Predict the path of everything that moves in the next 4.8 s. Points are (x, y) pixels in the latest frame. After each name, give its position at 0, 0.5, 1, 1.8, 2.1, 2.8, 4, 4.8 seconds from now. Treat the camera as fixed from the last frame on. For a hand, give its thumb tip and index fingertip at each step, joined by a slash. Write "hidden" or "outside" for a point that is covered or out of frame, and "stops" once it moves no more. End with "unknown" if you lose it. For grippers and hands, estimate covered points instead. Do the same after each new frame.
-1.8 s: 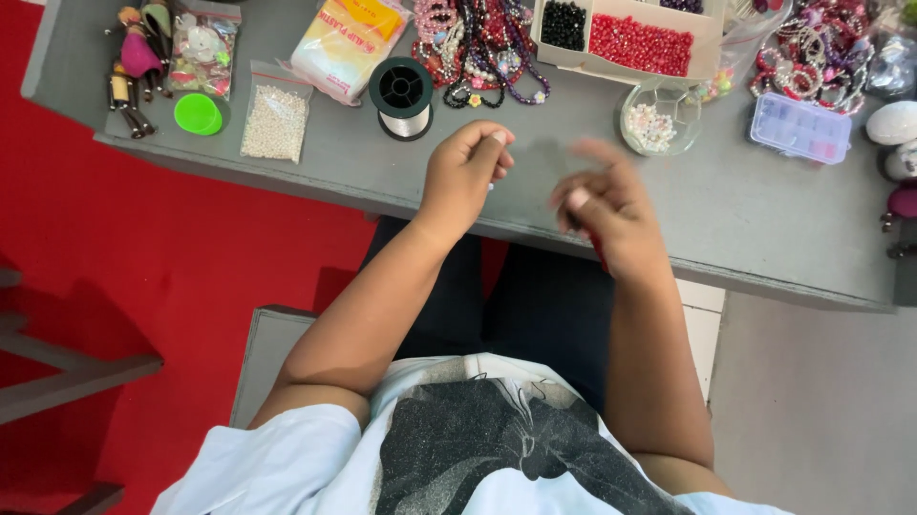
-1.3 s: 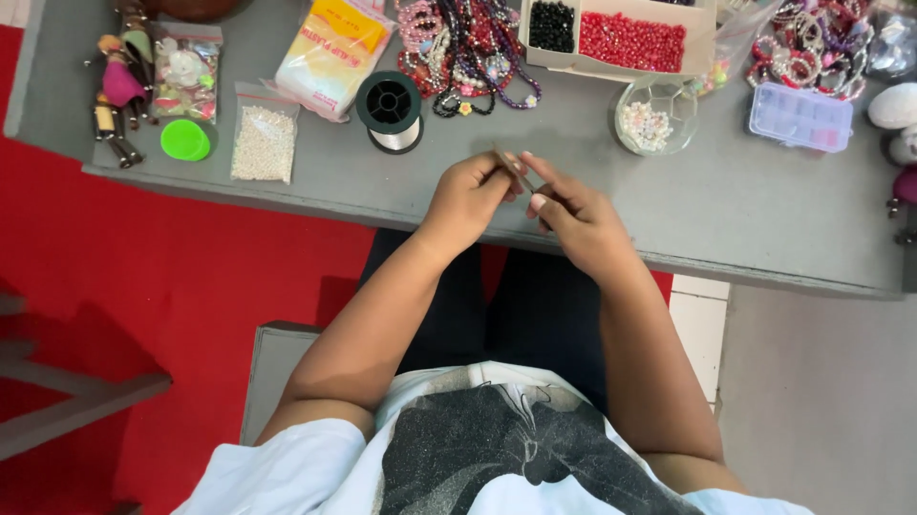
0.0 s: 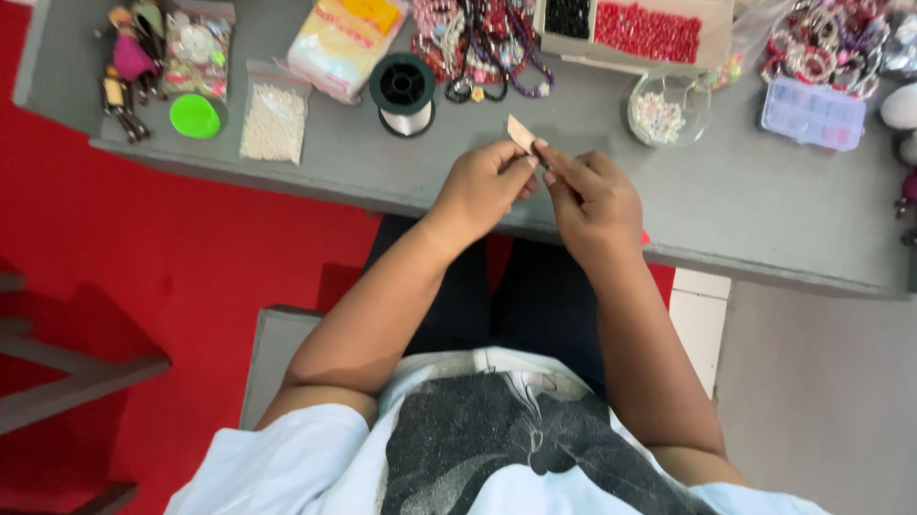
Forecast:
red utility knife: (566, 175) (586, 175) (591, 176) (625, 185) (600, 188) (565, 188) (610, 188) (589, 197)
white and pale blue beaded bracelet: hidden (524, 214) (524, 213) (504, 206) hidden hidden (510, 171) (538, 231)
left hand: (529, 159)/(537, 173) (542, 165)/(557, 175) (542, 163)/(558, 174) (529, 156)/(537, 171) (524, 142)/(532, 157) (533, 148)/(546, 159) (518, 126)/(535, 124) (573, 179)/(582, 186)
right hand: (552, 170)/(545, 145) (575, 172)/(570, 148) (576, 170)/(571, 147) (638, 153)/(633, 128) (609, 145)/(602, 127) (562, 159)/(546, 130) (587, 206)/(587, 186) (588, 186)/(584, 184)

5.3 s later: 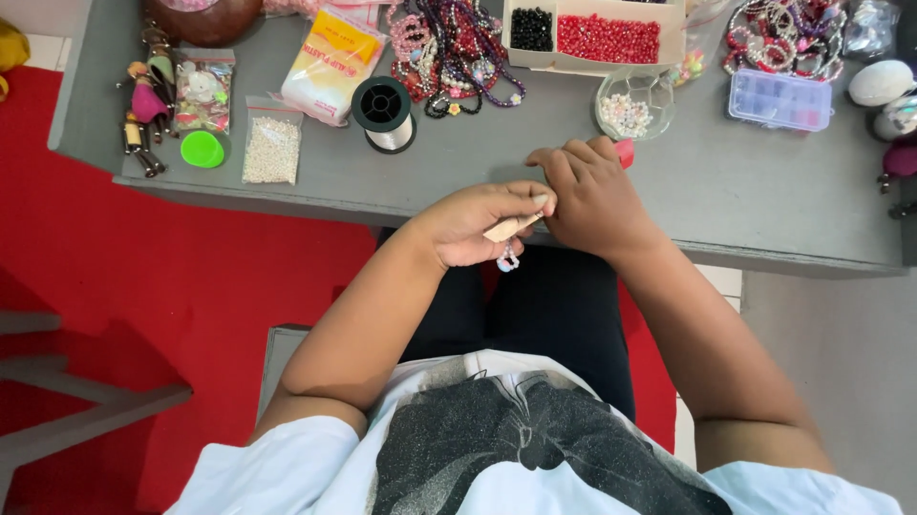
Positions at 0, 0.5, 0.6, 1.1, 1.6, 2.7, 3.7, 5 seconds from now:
red utility knife: (556, 203) (599, 186) (619, 190) (695, 199) (689, 197) (748, 150) (677, 161) (654, 172)
white and pale blue beaded bracelet: (509, 252) (509, 232) (498, 213) (486, 188) (474, 161) (489, 164) (492, 164) (526, 156)
left hand: (545, 204)/(550, 212) (528, 176)/(540, 172) (509, 146)/(524, 145) (494, 153)/(499, 132) (479, 102)/(482, 65) (485, 152)/(485, 100) (491, 154)/(497, 108) (505, 149)/(501, 117)
right hand: (538, 186)/(533, 157) (602, 182)/(578, 141) (614, 197)/(597, 151) (686, 196)/(690, 165) (683, 198)/(677, 166) (745, 127)/(753, 107) (679, 155)/(691, 155) (558, 154)/(555, 137)

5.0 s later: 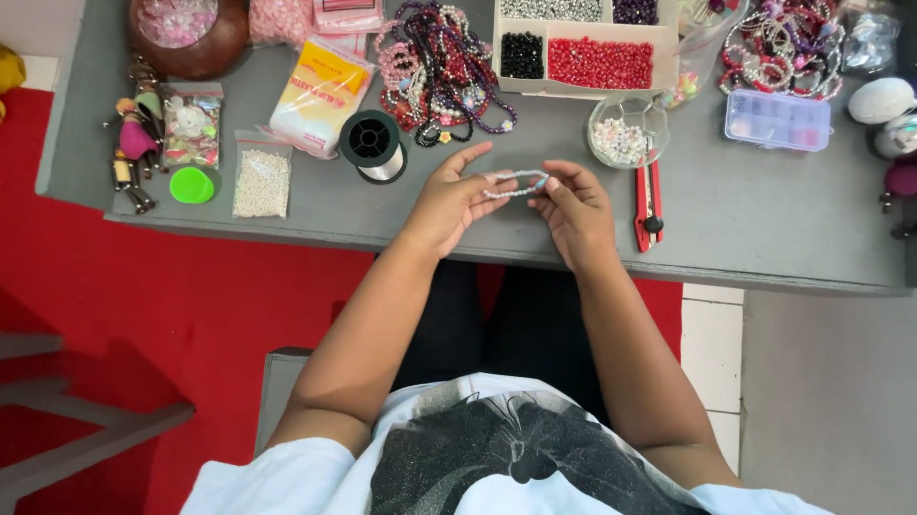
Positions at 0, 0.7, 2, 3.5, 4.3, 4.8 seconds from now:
white and pale blue beaded bracelet: (516, 183) (514, 128) (526, 174) (476, 104) stops
left hand: (494, 178)/(490, 144) (523, 111)/(542, 73) (521, 156)/(528, 154) (472, 173)/(487, 166) (471, 178)/(488, 172) (480, 178)/(496, 173)
right hand: (548, 182)/(545, 164) (552, 184)/(547, 168) (534, 184)/(531, 166) (541, 186)/(538, 179) (525, 195)/(533, 181) (533, 192)/(538, 174)

